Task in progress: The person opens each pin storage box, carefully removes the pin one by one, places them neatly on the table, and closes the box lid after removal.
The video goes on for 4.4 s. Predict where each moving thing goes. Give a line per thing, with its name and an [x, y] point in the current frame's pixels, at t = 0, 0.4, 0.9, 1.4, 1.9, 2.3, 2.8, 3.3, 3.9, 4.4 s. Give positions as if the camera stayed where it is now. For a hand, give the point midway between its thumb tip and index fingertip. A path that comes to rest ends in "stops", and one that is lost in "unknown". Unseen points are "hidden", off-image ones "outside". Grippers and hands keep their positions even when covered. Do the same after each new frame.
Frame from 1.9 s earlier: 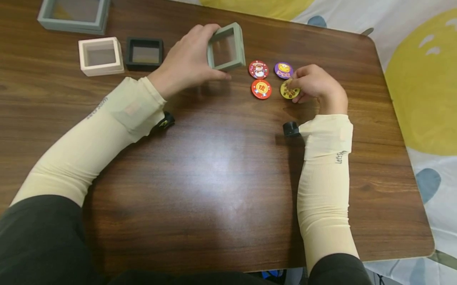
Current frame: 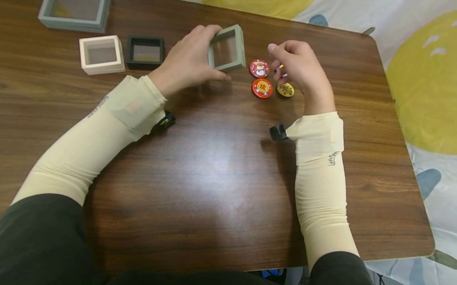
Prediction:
small green display box: [227, 49] [228, 57] [229, 62] [231, 63] [230, 64] [230, 65] [228, 68] [228, 68] [227, 70] hidden
left hand: [222, 61] [223, 64] [224, 66] [225, 67] [225, 69] [224, 71] [223, 72] stops
right hand: [264, 60] [255, 63] [241, 66] [242, 69] [240, 68] [238, 70] [238, 72] stops

